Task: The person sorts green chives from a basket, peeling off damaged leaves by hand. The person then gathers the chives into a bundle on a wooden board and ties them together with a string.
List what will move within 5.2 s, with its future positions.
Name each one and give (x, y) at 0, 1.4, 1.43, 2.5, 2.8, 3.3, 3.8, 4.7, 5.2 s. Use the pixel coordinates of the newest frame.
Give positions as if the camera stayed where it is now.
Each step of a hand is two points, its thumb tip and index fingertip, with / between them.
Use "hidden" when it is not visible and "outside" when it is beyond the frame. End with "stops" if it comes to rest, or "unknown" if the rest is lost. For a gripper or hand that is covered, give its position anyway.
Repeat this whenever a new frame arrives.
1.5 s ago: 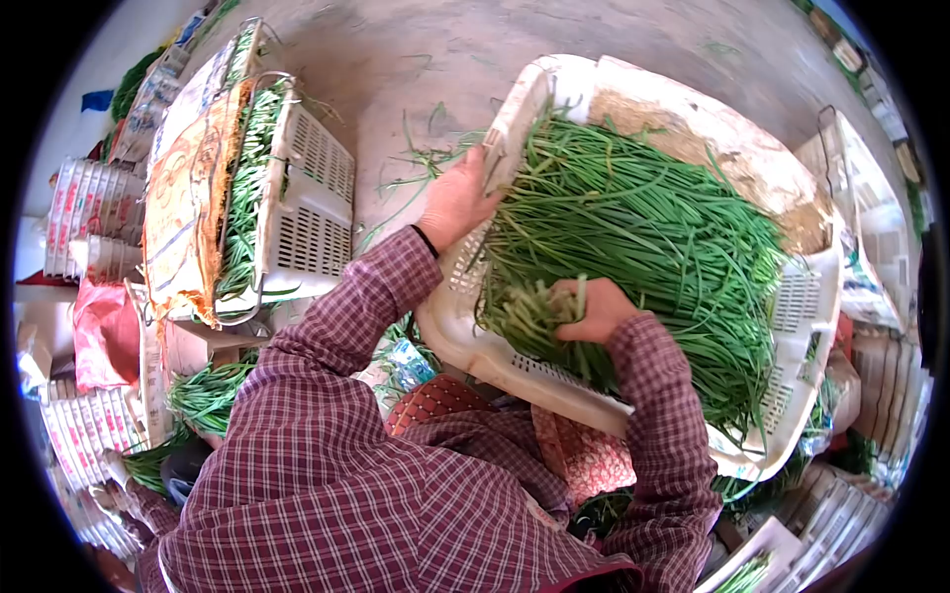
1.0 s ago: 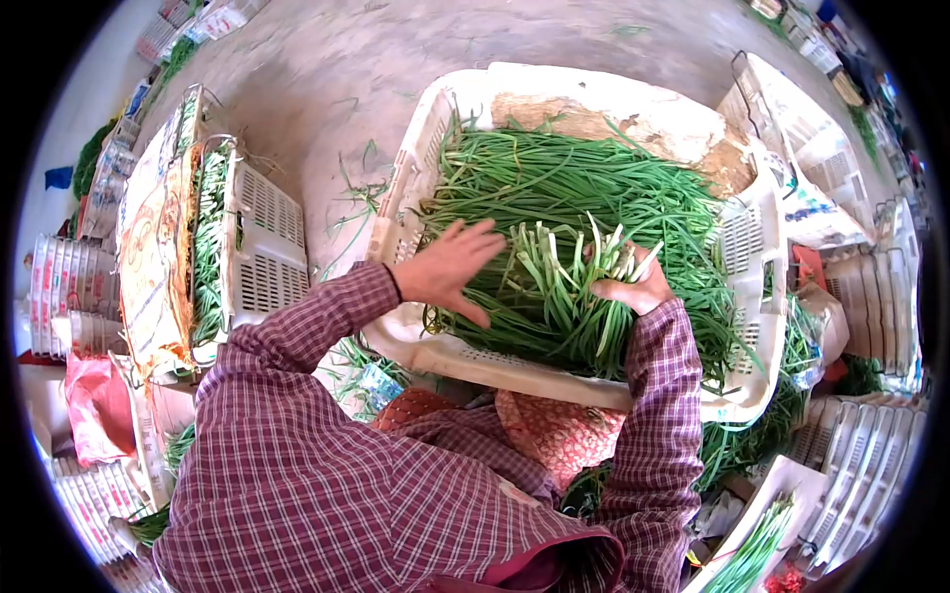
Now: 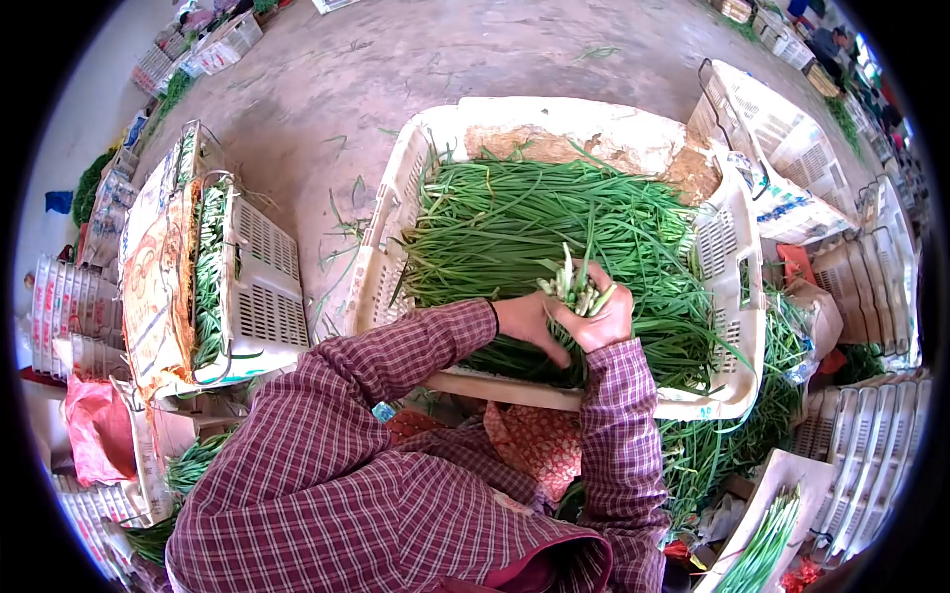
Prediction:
bunch of green chives: (570, 304) (651, 562) (649, 559) (670, 487) (661, 479) (667, 484) (700, 519) (656, 573) (647, 536)
left hand: (561, 361)/(581, 307) (732, 515)/(736, 485) (729, 512)/(733, 483) (683, 456)/(695, 448) (665, 470)/(675, 458) (643, 524)/(658, 488) (637, 561)/(684, 515) outside/(631, 555) (534, 587)/(605, 519)
right hand: (553, 302)/(566, 263) (776, 574)/(785, 539) (772, 576)/(781, 532) (654, 535)/(717, 481) (601, 519)/(669, 504) (584, 519)/(664, 511) outside/(677, 587) outside outside

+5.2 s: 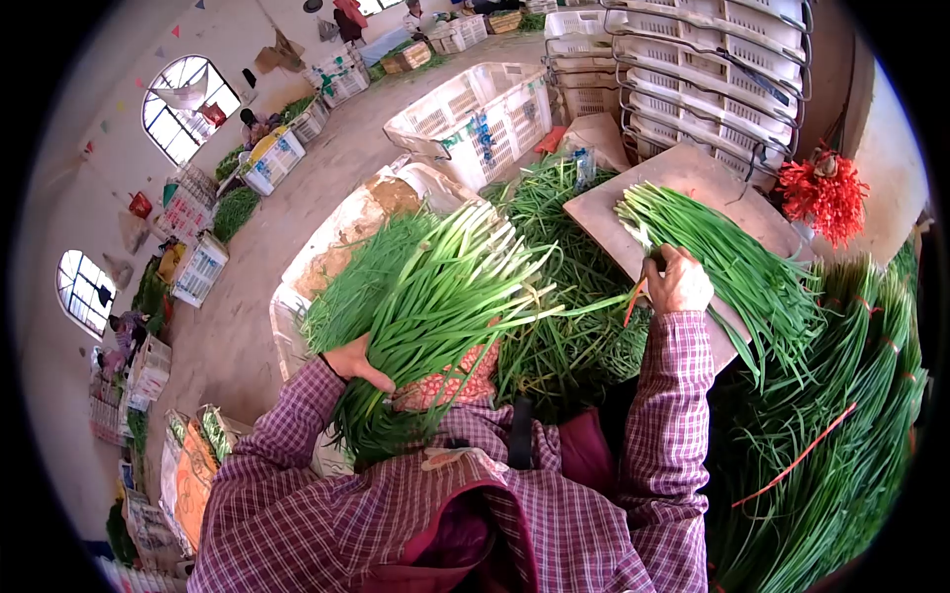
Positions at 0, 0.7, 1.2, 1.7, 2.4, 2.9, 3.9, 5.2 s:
bunch of green chives: (433, 311) (408, 301) (435, 209) (433, 224) (413, 269) (409, 278) (408, 320) (417, 327)
left hand: (389, 393)/(405, 331) (372, 370)/(393, 325) (408, 255)/(429, 255) (401, 274)/(428, 272) (382, 349)/(395, 285) (384, 343)/(389, 308) (382, 337)/(393, 288) (378, 331)/(405, 296)
right hand: (650, 261)/(659, 261) (584, 228)/(588, 231) (472, 196)/(487, 184) (553, 171)/(543, 177) (489, 252)/(499, 236) (549, 234)/(559, 219) (500, 273)/(509, 272) (510, 301)/(524, 288)

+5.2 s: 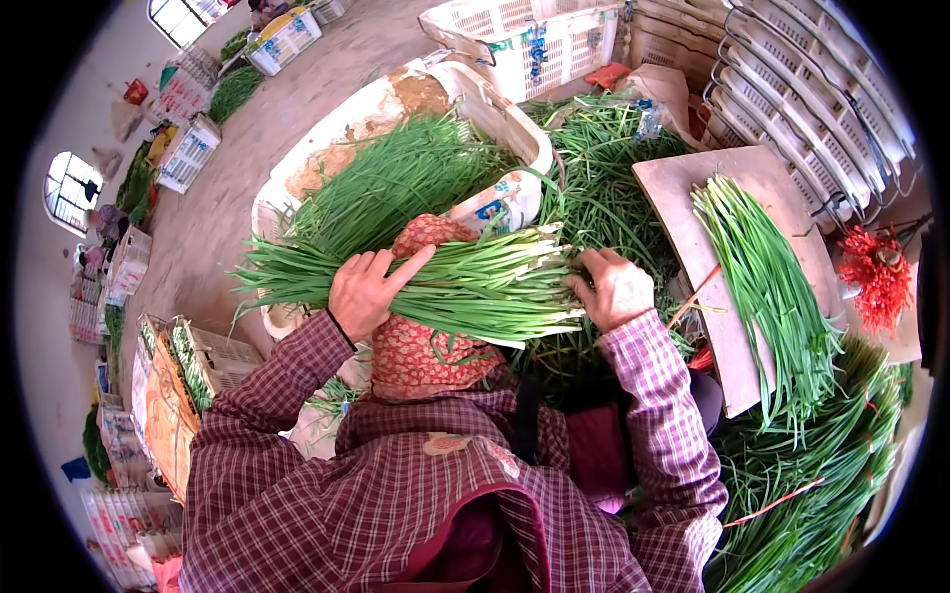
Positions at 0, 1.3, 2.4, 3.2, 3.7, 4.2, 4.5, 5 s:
left hand: (385, 281)/(430, 247) (398, 289)/(433, 251) (396, 285)/(435, 256) (410, 293)/(433, 254) (404, 290)/(435, 255) (407, 293)/(431, 255) (405, 285)/(437, 254) (397, 283)/(437, 255)
right hand: (563, 280)/(583, 267) (487, 283)/(485, 258) (553, 240)/(558, 234) (637, 281)/(638, 278) (596, 288)/(599, 286) (586, 322)/(590, 313) (625, 331)/(639, 310) (653, 322)/(657, 301)

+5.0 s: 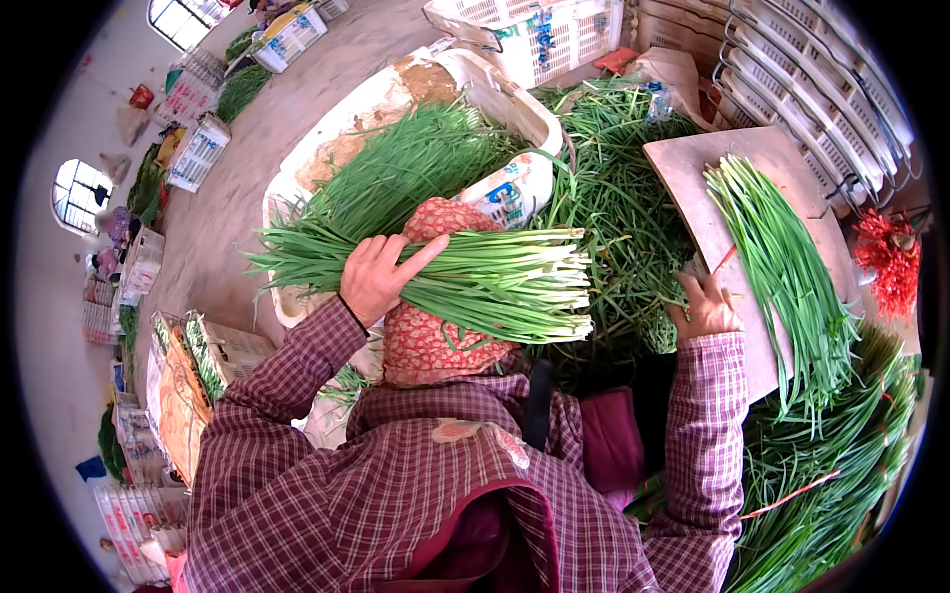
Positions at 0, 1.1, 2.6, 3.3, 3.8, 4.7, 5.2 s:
right hand: (669, 304)/(672, 282) (596, 287)/(589, 276) (514, 271)/(514, 255) (541, 272)/(532, 252) (534, 274)/(529, 251) (530, 281)/(523, 258) (530, 253)/(533, 244)

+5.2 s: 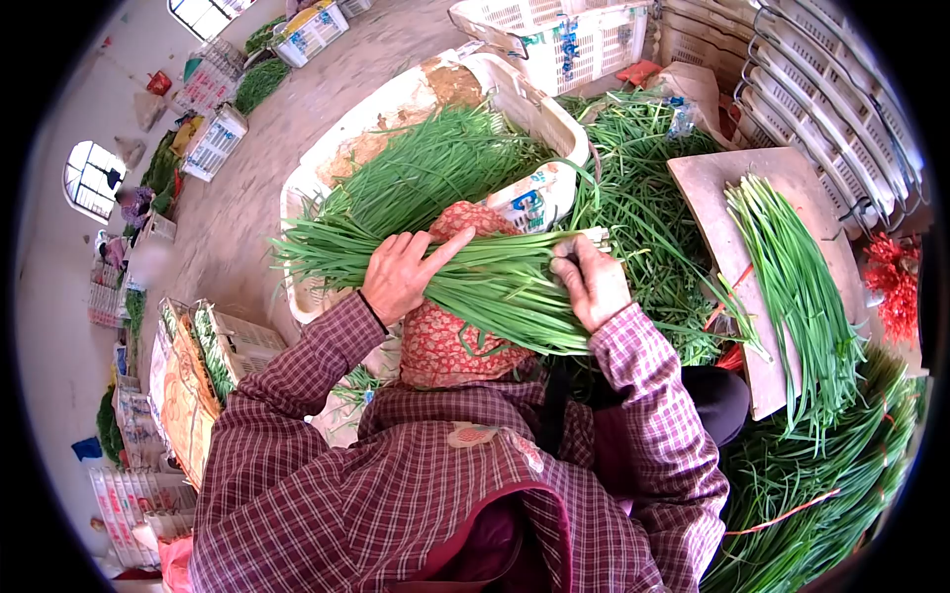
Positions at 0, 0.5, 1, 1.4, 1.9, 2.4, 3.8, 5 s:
bunch of green chives: (463, 277) (468, 276) (463, 273) (460, 272) (469, 273) (483, 254) (505, 266) (513, 276)
left hand: (438, 272)/(468, 230) (440, 271)/(469, 228) (440, 272)/(468, 228) (438, 271)/(465, 223) (428, 266)/(462, 218) (434, 275)/(444, 212) (444, 367)/(461, 259) (449, 347)/(466, 284)
right hand: (558, 262)/(561, 253) (655, 292)/(656, 280) (529, 285)/(534, 244) (509, 272)/(507, 249) (584, 240)/(579, 234) (769, 304)/(770, 301) (740, 234)/(750, 239) (645, 255)/(669, 214)

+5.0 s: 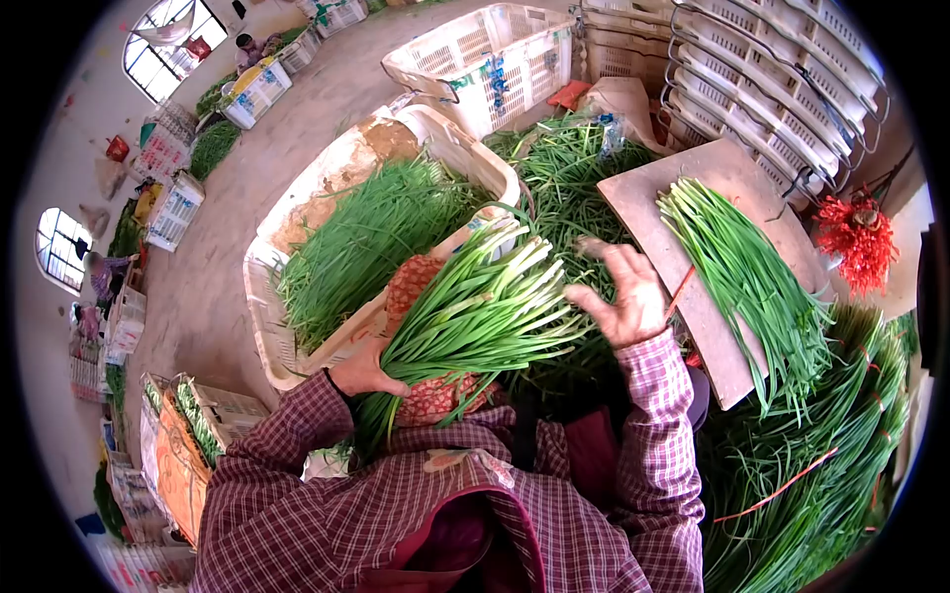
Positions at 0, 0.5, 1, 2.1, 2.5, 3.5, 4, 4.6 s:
bunch of green chives: (460, 323) (460, 325) (468, 332) (453, 315) (450, 319) (435, 295) (435, 290) (446, 295)
left hand: (411, 396)/(420, 336) (416, 398)/(421, 332) (419, 396)/(435, 359) (406, 397)/(415, 329) (414, 392)/(428, 340) (393, 379)/(406, 308) (391, 378)/(414, 330) (391, 387)/(421, 329)
right hand: (571, 287)/(590, 244) (554, 267)/(563, 263) (580, 224)/(583, 226) (701, 229)/(702, 220) (508, 266)/(512, 246) (629, 237)/(628, 227) (593, 242)/(591, 221) (657, 193)/(647, 188)

